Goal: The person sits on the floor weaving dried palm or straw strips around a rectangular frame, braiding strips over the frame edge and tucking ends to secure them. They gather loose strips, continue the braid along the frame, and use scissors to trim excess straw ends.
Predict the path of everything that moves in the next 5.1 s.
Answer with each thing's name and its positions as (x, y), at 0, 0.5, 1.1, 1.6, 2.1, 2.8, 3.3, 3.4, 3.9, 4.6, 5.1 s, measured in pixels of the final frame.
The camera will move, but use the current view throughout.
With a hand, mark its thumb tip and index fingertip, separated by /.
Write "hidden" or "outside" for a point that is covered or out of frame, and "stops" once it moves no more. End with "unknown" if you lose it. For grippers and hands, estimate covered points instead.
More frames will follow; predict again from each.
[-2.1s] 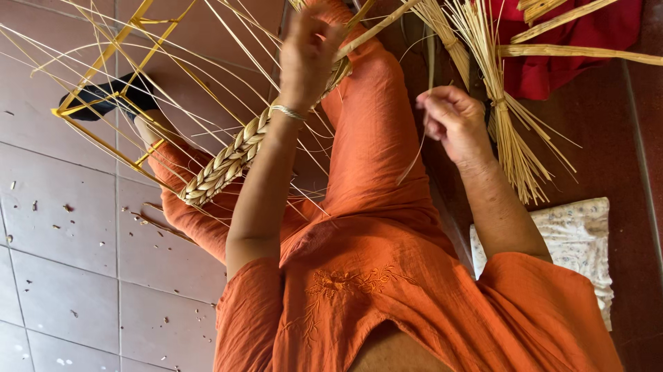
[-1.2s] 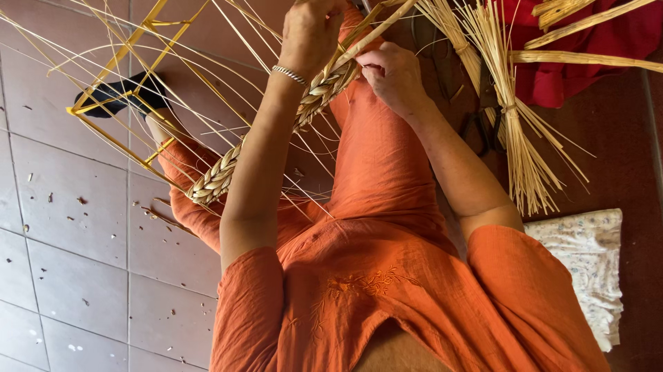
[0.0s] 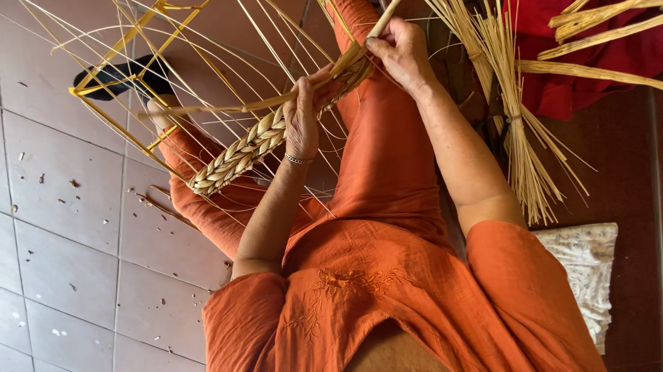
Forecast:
yellow frame with braided straw: (267, 132) (271, 124) (272, 125) (258, 146) (255, 150) (260, 134) (272, 125) (273, 126) (269, 129) (277, 120) (271, 126)
long dried straw strip: hidden hidden hidden hidden outside (507, 3) (498, 23) (500, 23) (504, 3) (407, 74) (380, 188)
left hand: (299, 81)/(324, 74) (337, 93)/(353, 71) (338, 43)/(305, 15) (284, 87)/(289, 79) (287, 95)/(286, 87) (320, 72)/(321, 59) (345, 40)/(340, 32) (351, 47)/(337, 35) (304, 80)/(312, 82) (274, 133)/(255, 112) (363, 102)/(351, 71)
right hand: (367, 37)/(369, 35) (356, 22)/(351, 24) (350, 20)/(345, 36) (493, 30)/(494, 27) (609, 36)/(599, 36) (382, 7)/(377, 8) (356, 31)/(348, 28) (359, 32)/(350, 28) (374, 25)/(384, 17) (379, 49)/(363, 43) (342, 62)/(346, 54)

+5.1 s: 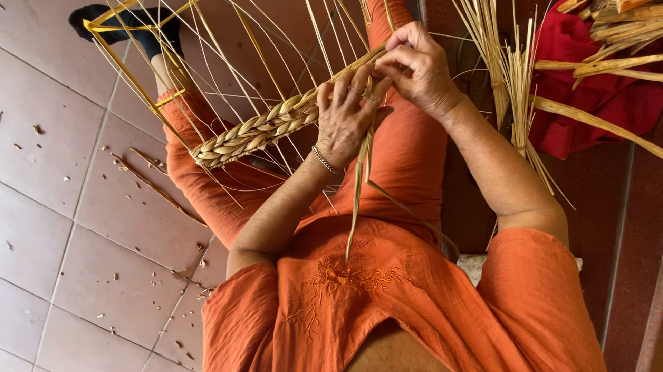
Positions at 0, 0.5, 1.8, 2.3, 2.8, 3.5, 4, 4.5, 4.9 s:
yellow frame with braided straw: (292, 114) (277, 120) (276, 117) (283, 112) (293, 108) (275, 116) (282, 108) (288, 112) (309, 99)
long dried straw strip: (388, 196) (347, 178) hidden hidden hidden hidden hidden hidden hidden
left hand: (387, 110)/(386, 77) (328, 67)/(323, 48) (359, 71)/(353, 33) (337, 104)/(334, 85) (275, 121)/(253, 90) (325, 97)/(322, 88) (347, 53)/(341, 57) (336, 65)/(352, 70) (326, 89)/(315, 49)
right hand: (377, 66)/(383, 59) (379, 56)/(378, 43) (375, 50)/(380, 46) (381, 33)/(385, 35) (387, 29)/(391, 3) (380, 65)/(365, 54) (368, 46)/(369, 42) (366, 44)/(362, 35) (359, 60)/(359, 57)

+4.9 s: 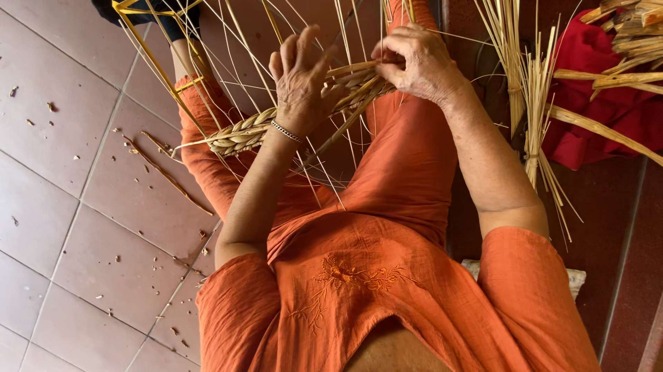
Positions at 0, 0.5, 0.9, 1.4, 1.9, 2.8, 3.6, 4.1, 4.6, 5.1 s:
yellow frame with braided straw: (326, 98) (339, 92) (338, 95) (343, 91) (339, 96) (331, 97) (325, 100) (334, 99) (342, 100) (332, 100)
left hand: (345, 89)/(337, 49) (335, 88)/(328, 89) (346, 124)/(331, 100) (325, 82)/(335, 72) (362, 12)/(354, 13) (323, 85)/(315, 89) (260, 109)/(252, 96) (362, 49)/(352, 37) (343, 88)/(343, 71) (325, 93)/(317, 101)
right hand: (379, 63)/(380, 59) (380, 42)/(387, 20) (381, 43)/(375, 42) (376, 60)/(377, 56) (380, 58)/(378, 54) (376, 47)/(377, 53) (377, 70)/(362, 61) (371, 61)/(373, 55) (360, 65)/(359, 67) (361, 55)/(365, 58)

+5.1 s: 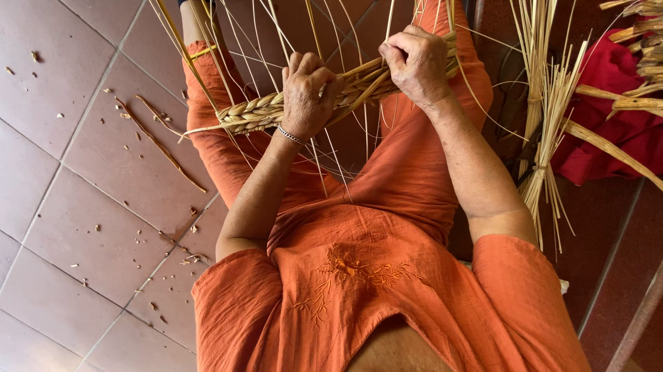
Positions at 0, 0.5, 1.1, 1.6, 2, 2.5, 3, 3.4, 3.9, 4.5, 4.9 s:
left hand: (341, 80)/(331, 87) (337, 123)/(315, 97) (302, 63)/(315, 55) (362, 38)/(347, 32) (350, 83)/(361, 73) (308, 89)/(309, 89) (262, 96)/(254, 98) (332, 49)/(337, 38) (350, 75)/(353, 70) (224, 94)/(225, 100) (208, 87)/(219, 86)
right hand: (383, 45)/(387, 48) (379, 39)/(372, 40) (372, 64)/(370, 58) (376, 51)/(375, 50) (373, 50)/(369, 54) (373, 46)/(377, 53) (363, 47)/(360, 47) (372, 61)/(367, 57) (358, 56)/(355, 58) (481, 39)/(482, 33) (446, 42)/(447, 36)

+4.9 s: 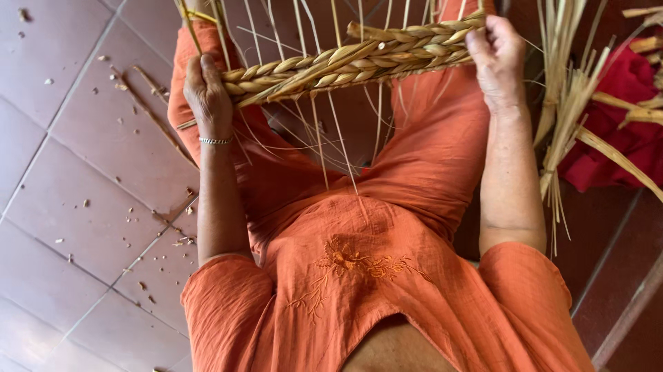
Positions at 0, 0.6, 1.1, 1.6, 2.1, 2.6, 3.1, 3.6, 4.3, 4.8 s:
yellow frame with braided straw: (350, 64) outside outside (311, 59) (304, 65) (308, 46) (338, 40) (338, 40) (344, 36) (354, 46)
dark metal scissors: (523, 99) (523, 99) (523, 99) (523, 99) (523, 99) (517, 122) (569, 162) (463, 167) (451, 75) (450, 47)
left hand: (205, 59)/(217, 59) (138, 2)/outside outside (126, 25)/(146, 23) (108, 33)/(129, 34) (133, 27)/(127, 10) (268, 72)/(279, 66) (443, 183)/(449, 153) (368, 51)/(368, 30) (349, 28)/(365, 14)
right hand: (465, 30)/(467, 24) outside outside (463, 56)/(451, 43) (441, 70)/(441, 42) (502, 128)/(517, 132) (612, 154)/(622, 148) (481, 144)/(487, 138) (429, 103)/(467, 48) (443, 81)/(455, 19)

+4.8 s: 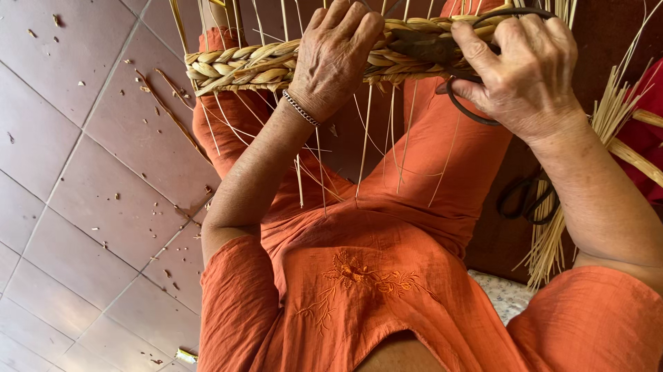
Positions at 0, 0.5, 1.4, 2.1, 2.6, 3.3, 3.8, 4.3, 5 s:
yellow frame with braided straw: (363, 57) (363, 56) (337, 55) (353, 52) (379, 41) (359, 26) (369, 25) (363, 26) (364, 21)
dark metal scissors: (456, 57) (448, 53) (498, 48) (426, 53) (538, 19) (401, 50) (389, 47) (367, 37) (374, 34)
left hand: (359, 38)/(373, 26) (368, 38)/(373, 30) (395, 42)/(397, 43) (391, 35)/(390, 36) (256, 31)/(258, 21) (293, 43)/(300, 21) (313, 32)/(312, 21) (251, 77)/(245, 65) (212, 83)/(208, 80)
right hand: (450, 88)/(461, 30) (439, 81)/(450, 22) (495, 80)/(525, 30) (415, 86)/(424, 18) (511, 44)/outside (415, 81)/(421, 35) (401, 81)/(398, 23) (375, 72)/(383, 14) (383, 66)/(389, 8)

